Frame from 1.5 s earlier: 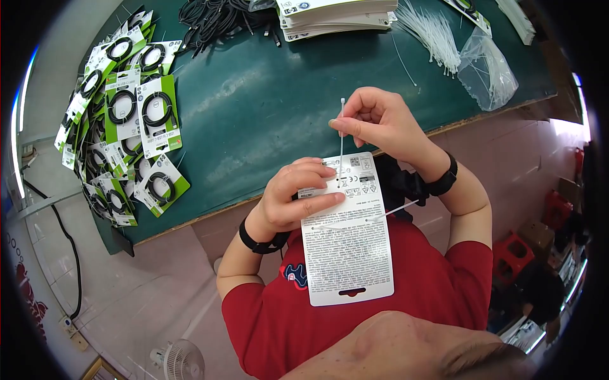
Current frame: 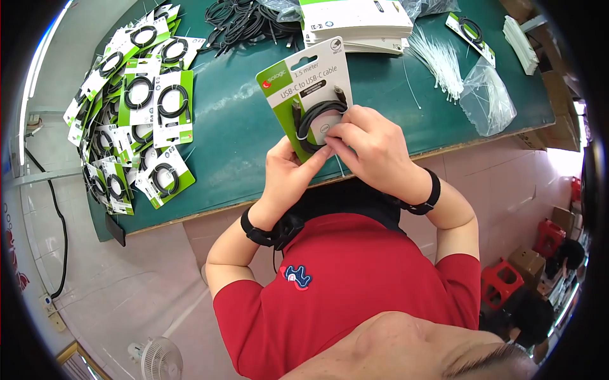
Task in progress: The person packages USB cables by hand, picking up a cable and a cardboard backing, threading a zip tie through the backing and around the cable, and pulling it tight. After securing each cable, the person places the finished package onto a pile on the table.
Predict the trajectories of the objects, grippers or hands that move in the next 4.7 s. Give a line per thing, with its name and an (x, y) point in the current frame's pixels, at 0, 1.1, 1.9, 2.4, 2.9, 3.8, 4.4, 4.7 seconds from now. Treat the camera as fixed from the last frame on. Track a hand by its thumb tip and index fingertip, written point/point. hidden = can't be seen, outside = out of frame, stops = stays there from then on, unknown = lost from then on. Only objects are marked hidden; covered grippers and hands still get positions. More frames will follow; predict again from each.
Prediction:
green and white card with coiled black cable attached: (309, 100) (314, 101) (345, 111) (361, 153) (341, 109) (312, 110) stops
white zip tie: (338, 160) (336, 161) (334, 143) (332, 133) (339, 161) (338, 128) (333, 130) (331, 133)
left hand: (326, 148)/(322, 130) (327, 146)/(322, 136) (312, 142)/(310, 123) (310, 148)/(322, 130) (319, 150)/(319, 129) (319, 134)/(322, 127) stops
right hand: (336, 141)/(335, 135) (337, 138)/(334, 135) (350, 149)/(337, 148) (363, 137)/(337, 128) (338, 160)/(331, 156) (342, 134)/(345, 129) (338, 133)/(342, 131) (337, 136)/(340, 134)

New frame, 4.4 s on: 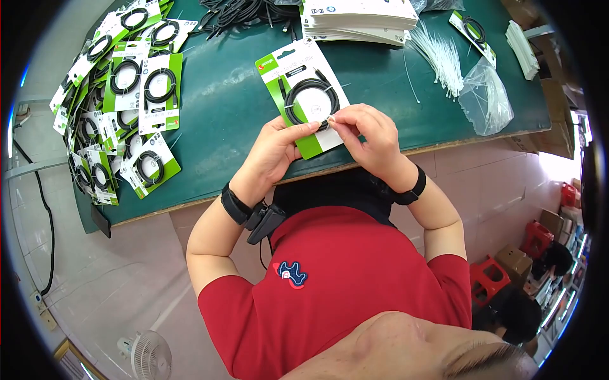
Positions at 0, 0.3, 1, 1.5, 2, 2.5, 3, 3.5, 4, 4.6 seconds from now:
right hand: (334, 123)/(339, 121) (333, 126)/(337, 124) (334, 126)/(339, 124) (336, 134)/(340, 131) (338, 124)/(341, 119) (332, 123)/(335, 120) (331, 129)/(335, 127) (335, 131)/(338, 127) (335, 136)/(336, 133) (339, 132)/(343, 129)

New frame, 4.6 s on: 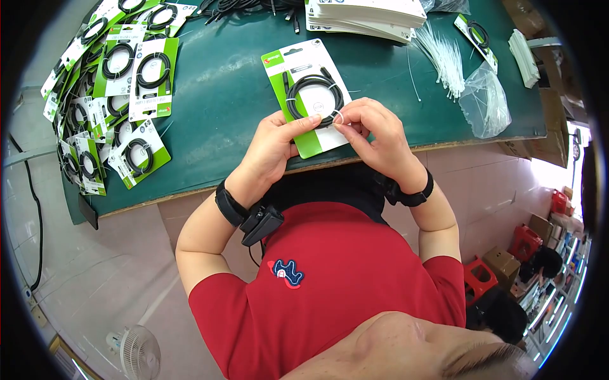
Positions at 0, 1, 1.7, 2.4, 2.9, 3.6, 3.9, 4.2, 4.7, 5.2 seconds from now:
green and white card with coiled black cable attached: (309, 97) (308, 97) (303, 84) (303, 85) (306, 92) (326, 93) (323, 89) (329, 91) (326, 92) (326, 96)
white zip tie: (339, 116) (335, 117) (333, 116) (330, 114) (329, 118) (330, 128) (330, 127) (336, 129) (333, 131) (336, 138)
right hand: (341, 125)/(346, 123) (339, 125)/(341, 123) (335, 126)/(340, 122) (334, 122)/(338, 119) (336, 127)/(338, 122) (345, 136)/(343, 114) (347, 136)/(347, 114) (344, 139)/(346, 115) (349, 136)/(348, 113) (343, 146)/(342, 123)

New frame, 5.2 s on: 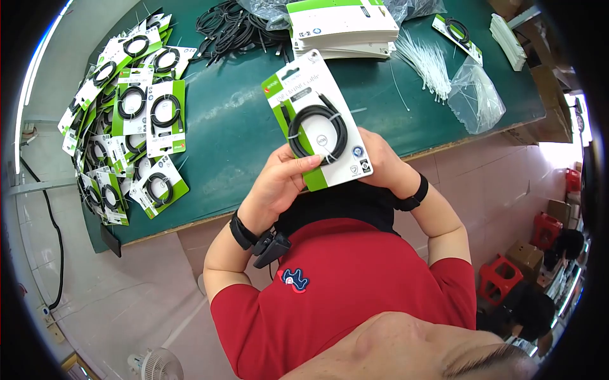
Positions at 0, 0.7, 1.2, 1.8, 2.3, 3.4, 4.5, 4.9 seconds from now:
green and white card with coiled black cable attached: (317, 122) (127, 70) (111, 76) stops
coiled black USB cable: hidden hidden hidden (220, 43) (228, 67) (316, 122) (304, 129) (330, 150)
coiled black USB cable: hidden hidden hidden hidden (234, 46) (237, 80) stops
left hand: (315, 157)/(323, 141) (129, 80)/(124, 78) (141, 71)/(141, 66) (212, 52)/(209, 40) (235, 79)/(225, 62) (309, 154)/(320, 140) (293, 149)/(307, 141) (325, 174)/(333, 175)
right hand: (338, 165)/(333, 144) (366, 138)/(368, 135) (368, 129)/(370, 127) (366, 125)/(369, 124) (364, 123)/(367, 122) (336, 141)/(322, 126) (337, 149)/(333, 134) (343, 152)/(330, 135)

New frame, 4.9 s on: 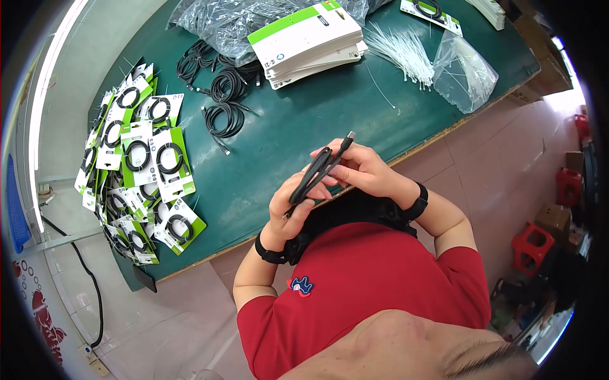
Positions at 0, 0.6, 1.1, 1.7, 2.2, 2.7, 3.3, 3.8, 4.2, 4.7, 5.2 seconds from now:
coiled black USB cable: (314, 174) (292, 150) (293, 146) (293, 139) (316, 151) (317, 134) (325, 158) (327, 173) (316, 157) (316, 162) (320, 173)
left hand: (309, 200)/(320, 198) (272, 150)/(283, 151) (275, 147)/(285, 146) (282, 155)/(300, 140) (280, 148)/(305, 140) (285, 132)/(292, 108) (301, 142)/(316, 124) (317, 159)/(329, 142) (299, 137)/(312, 127) (296, 140)/(311, 136) (297, 151)/(310, 148)
right hand: (330, 171)/(315, 156) (300, 147)/(299, 133) (298, 142)/(298, 136) (300, 156)/(291, 138) (323, 127)/(308, 119) (341, 99)/(314, 95) (326, 130)/(328, 152) (326, 148)/(346, 168) (322, 117)/(341, 150) (320, 119)/(339, 153) (311, 127)/(336, 163)

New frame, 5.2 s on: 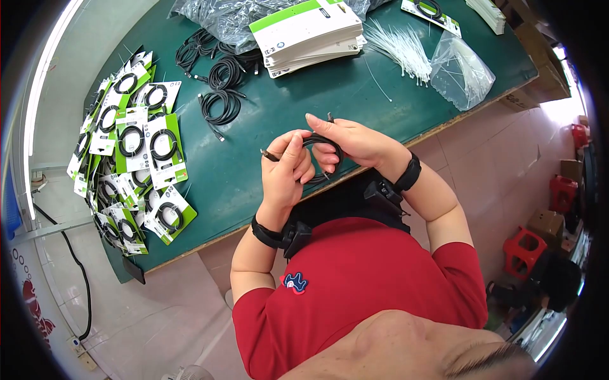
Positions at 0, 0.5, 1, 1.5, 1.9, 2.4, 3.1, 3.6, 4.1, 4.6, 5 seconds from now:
coiled black USB cable: (315, 158) (310, 155) (310, 157) (312, 181) (316, 179) (403, 92) (329, 124) (324, 154) stops
green and white backing card: (304, 26) (304, 26) (304, 26) (304, 26) (304, 26) (305, 21) (320, 155) (327, 156) (331, 157) (339, 160) (340, 158)
left hand: (293, 136)/(306, 133) (287, 135)/(300, 133) (282, 130)/(297, 130) (309, 144)/(321, 152) (321, 137)/(338, 145) (309, 41)/(306, 20) (321, 179)/(328, 165) (324, 184)/(327, 178) (326, 183)/(330, 176) stops
right hand: (308, 111)/(332, 148) (306, 142)/(316, 152) (323, 129)/(318, 143) (350, 188)/(338, 184) (350, 196)/(349, 195) (409, 121)/(418, 115) (344, 143)/(344, 135) (347, 168)/(343, 162) (346, 170)/(342, 164) (354, 151)/(352, 145) (386, 89)/(386, 87)

